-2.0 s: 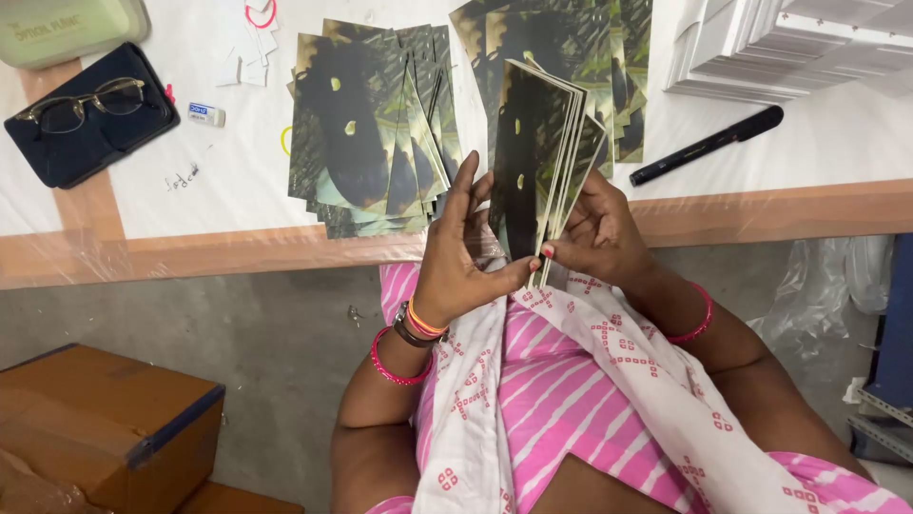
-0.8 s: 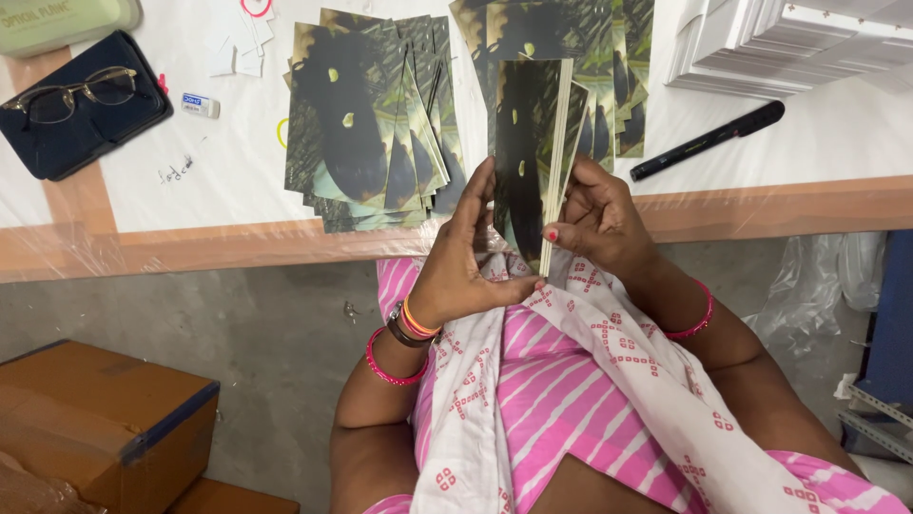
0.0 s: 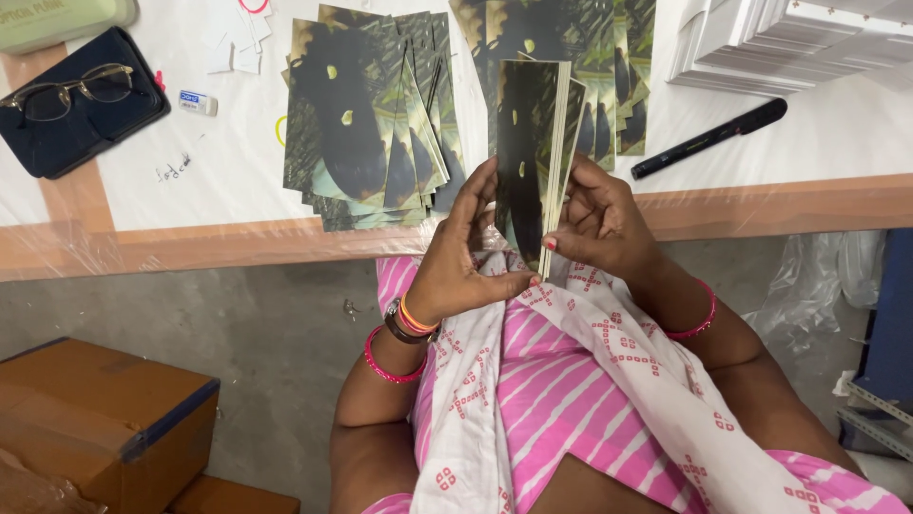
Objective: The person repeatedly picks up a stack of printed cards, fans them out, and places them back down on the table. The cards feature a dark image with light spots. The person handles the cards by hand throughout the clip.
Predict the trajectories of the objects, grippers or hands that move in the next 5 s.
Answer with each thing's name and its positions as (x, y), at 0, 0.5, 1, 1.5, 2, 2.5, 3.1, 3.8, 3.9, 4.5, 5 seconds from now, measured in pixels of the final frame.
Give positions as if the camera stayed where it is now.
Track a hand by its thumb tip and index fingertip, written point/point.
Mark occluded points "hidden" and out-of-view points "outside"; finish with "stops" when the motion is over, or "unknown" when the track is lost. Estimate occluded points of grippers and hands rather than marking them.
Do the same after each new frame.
stack of dark printed postcards: (538, 160) (542, 161) (533, 157) (539, 156) (562, 143) (567, 153) (543, 148) (610, 124) (616, 120) (609, 123) (567, 123)
dark printed postcard: hidden hidden hidden hidden hidden hidden hidden (530, 174) (532, 173) (514, 182) (509, 200)
left hand: (535, 279)/(493, 156) (523, 278)/(493, 159) (531, 277)/(497, 159) (524, 271)/(497, 157) (562, 282)/(479, 165) (547, 268)/(464, 168) (513, 280)/(437, 152) (455, 220)/(467, 183) (462, 232)/(469, 182) (451, 192)/(453, 212) (451, 205)/(444, 222)
right hand: (552, 238)/(537, 151) (556, 236)/(540, 158) (540, 270)/(534, 150) (555, 262)/(544, 151) (575, 213)/(559, 183) (564, 220)/(559, 170) (564, 200)/(562, 162) (599, 178)/(597, 142) (600, 173)/(602, 135) (584, 189)/(585, 150) (539, 181)/(544, 158)

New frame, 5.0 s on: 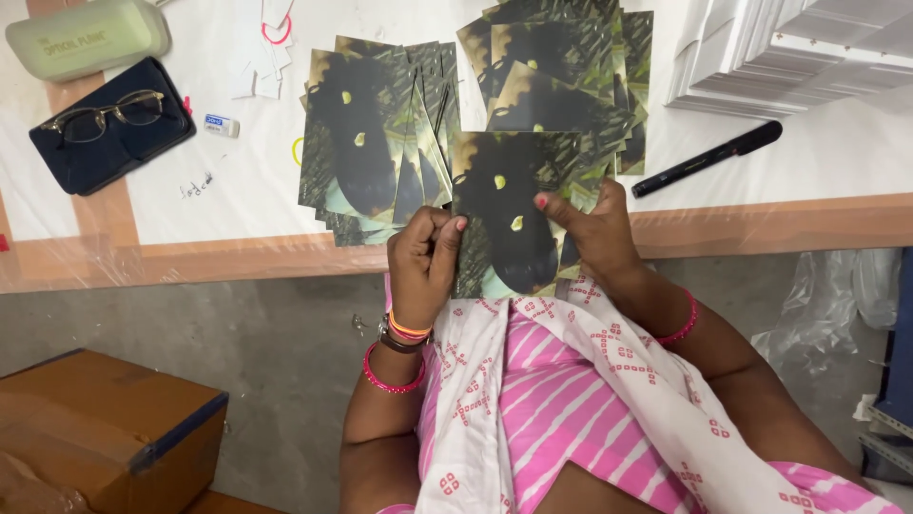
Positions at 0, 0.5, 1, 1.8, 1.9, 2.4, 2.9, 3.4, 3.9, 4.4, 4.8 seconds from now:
stack of dark printed postcards: (571, 143) (592, 156) (592, 159) (609, 161) (609, 160) (554, 162) (530, 147) (545, 145) (553, 158) (563, 162) (568, 163)
dark printed postcard: (515, 214) (411, 148) (399, 152) (416, 150) (414, 150) (386, 153) stops
left hand: (460, 218)/(453, 233) (369, 187)/(370, 177) (352, 179)/(353, 168) (368, 177)/(369, 166) (364, 177)/(365, 166) (436, 212)/(373, 160) (525, 247)/(426, 162) (527, 261)/(416, 158) (531, 271)/(444, 157) (531, 269)/(473, 166) (529, 268)/(488, 177)
right hand: (544, 197)/(549, 176) (614, 168)/(598, 161) (635, 180)/(611, 178) (659, 171)/(626, 164) (658, 171)/(625, 169) (588, 207)/(561, 199) (565, 204)/(539, 173) (551, 245)/(572, 229) (547, 245)/(554, 174) (567, 238)/(628, 156) (569, 232)/(553, 219)

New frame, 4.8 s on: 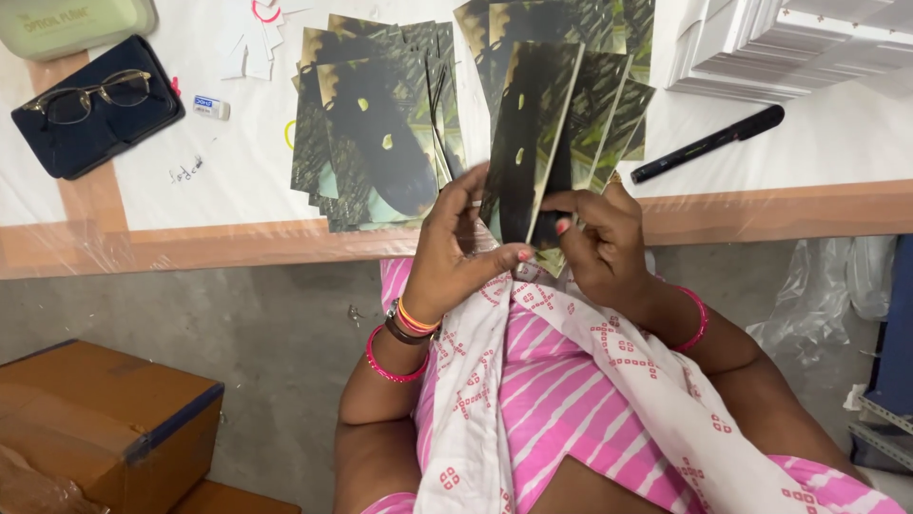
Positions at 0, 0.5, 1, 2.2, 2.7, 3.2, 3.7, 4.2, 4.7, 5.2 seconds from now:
stack of dark printed postcards: (565, 148) (568, 146) (565, 147) (560, 139) (545, 157) (542, 168) (542, 158) (527, 168) (507, 196) (526, 176)
dark printed postcard: hidden hidden hidden (544, 131) (525, 143) (530, 164) (413, 116) (540, 183) (520, 198) (452, 162)
left hand: (525, 258)/(482, 164) (524, 272)/(508, 182) (517, 271)/(508, 184) (539, 273)/(502, 176) (526, 246)/(515, 204) (514, 241)/(519, 226) (369, 211)/(353, 190) (467, 247)/(490, 234) (459, 207)/(448, 185) (397, 181)/(403, 174)
right hand: (565, 220)/(549, 207) (538, 229)/(549, 211) (540, 235)/(551, 210) (556, 242)/(562, 206) (560, 243)/(561, 211) (573, 214)/(575, 179) (576, 213)/(613, 112) (597, 210)/(586, 232) (558, 191)/(577, 237) (534, 197)/(526, 179)

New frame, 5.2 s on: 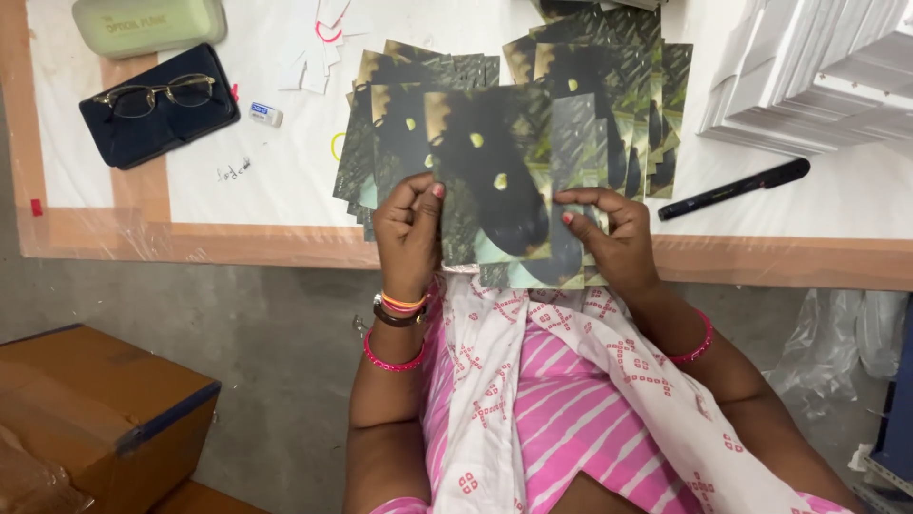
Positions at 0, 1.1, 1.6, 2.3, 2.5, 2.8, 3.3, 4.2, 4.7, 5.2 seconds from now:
stack of dark printed postcards: (559, 197) (592, 173) (582, 184) (549, 194) (546, 195) (546, 196) (548, 193) (557, 180) (577, 184) (602, 185)
dark printed postcard: (492, 176) (517, 175) (521, 178) (526, 202) (526, 206) (528, 208) (531, 206) (536, 198) (448, 162) (408, 144)
left hand: (438, 187)/(444, 182) (471, 206)/(462, 187) (448, 192)/(462, 190) (532, 236)/(460, 193) (526, 228)/(459, 208) (490, 208)/(461, 222) (537, 246)/(464, 204) (487, 239)/(484, 194) (403, 196)/(398, 177) (344, 158)/(351, 152)
right hand: (565, 218)/(559, 199) (583, 204)/(617, 146) (569, 223)/(564, 228) (572, 211)/(570, 231) (573, 215)/(574, 235) (576, 210)/(568, 229) (577, 208)/(572, 226) (595, 187)/(586, 219) (596, 206)/(586, 192) (643, 197)/(673, 142)

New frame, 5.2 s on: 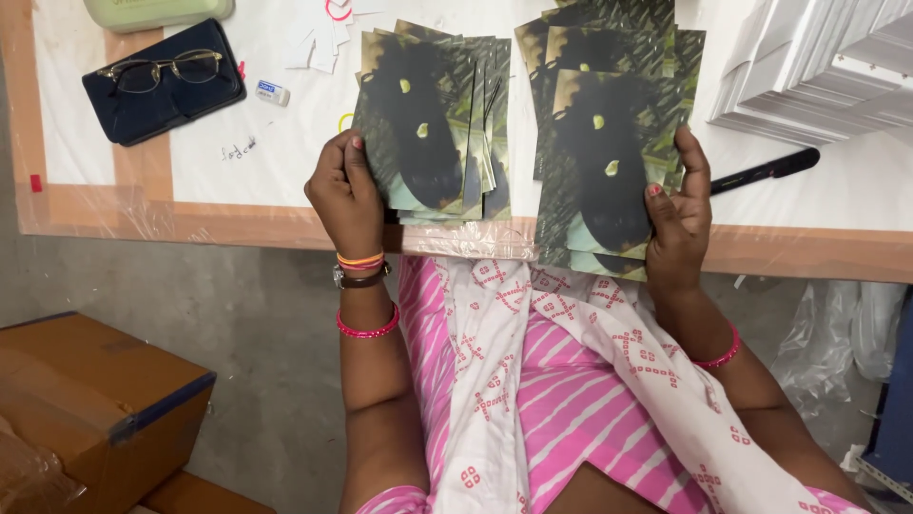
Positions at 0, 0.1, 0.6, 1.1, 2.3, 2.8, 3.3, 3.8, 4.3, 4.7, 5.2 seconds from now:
stack of dark printed postcards: (611, 174) (609, 175) (582, 159) (630, 145) (585, 144) (585, 153) (582, 151) (600, 156) (604, 163) stops
dark printed postcard: hidden hidden (538, 190) (483, 161) (405, 127) stops
left hand: (352, 140)/(358, 134) (353, 140)/(358, 134) (453, 199)/(450, 187) (419, 180)/(427, 176) (576, 246)/(498, 145) (573, 245)/(516, 153) (560, 246)/(479, 148) (575, 264)/(491, 146) (576, 265)/(500, 146) (576, 264)/(510, 153) (576, 262)/(522, 156)
right hand: (652, 186)/(684, 132) (650, 188)/(679, 134) (575, 223)/(593, 177) (689, 159)/(656, 147) (603, 202)/(606, 153) (609, 200)/(598, 163) (591, 217)/(612, 156) (592, 237)/(617, 167) (591, 239)/(616, 172) (595, 242)/(614, 183) (589, 245)/(610, 180)

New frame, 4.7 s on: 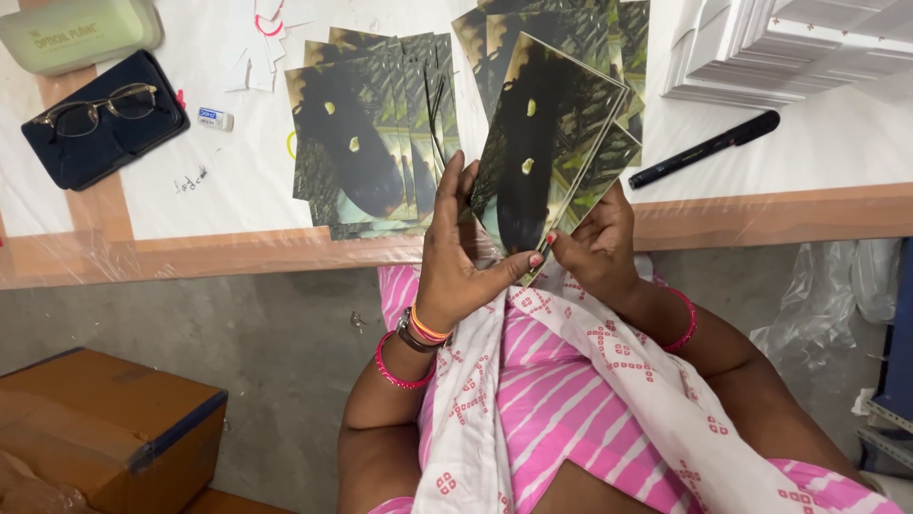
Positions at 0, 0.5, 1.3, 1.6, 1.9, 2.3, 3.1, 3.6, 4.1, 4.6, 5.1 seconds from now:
stack of dark printed postcards: (551, 154) (548, 154) (548, 152) (544, 153) (544, 153) (549, 154) (555, 155) (556, 153) (570, 159) (566, 162) (582, 166)
dark printed postcard: hidden hidden hidden hidden hidden hidden (538, 149) (539, 148) (455, 143) (403, 147) (431, 130)
left hand: (537, 258)/(454, 154) (537, 257)/(469, 154) (541, 266)/(467, 157) (538, 265)/(467, 159) (536, 263)/(468, 156) (534, 262)/(464, 153) (522, 264)/(453, 150) (526, 262)/(452, 153) (417, 248)/(432, 158) (391, 262)/(433, 171) (350, 209)/(409, 165)
right hand: (557, 231)/(569, 168) (550, 236)/(564, 167) (550, 244)/(565, 166) (549, 244)/(563, 164) (551, 245)/(561, 166) (555, 237)/(577, 162) (569, 221)/(677, 128) (563, 228)/(562, 176) (577, 219)/(589, 157) (574, 197)/(587, 153) (593, 199)/(604, 158)

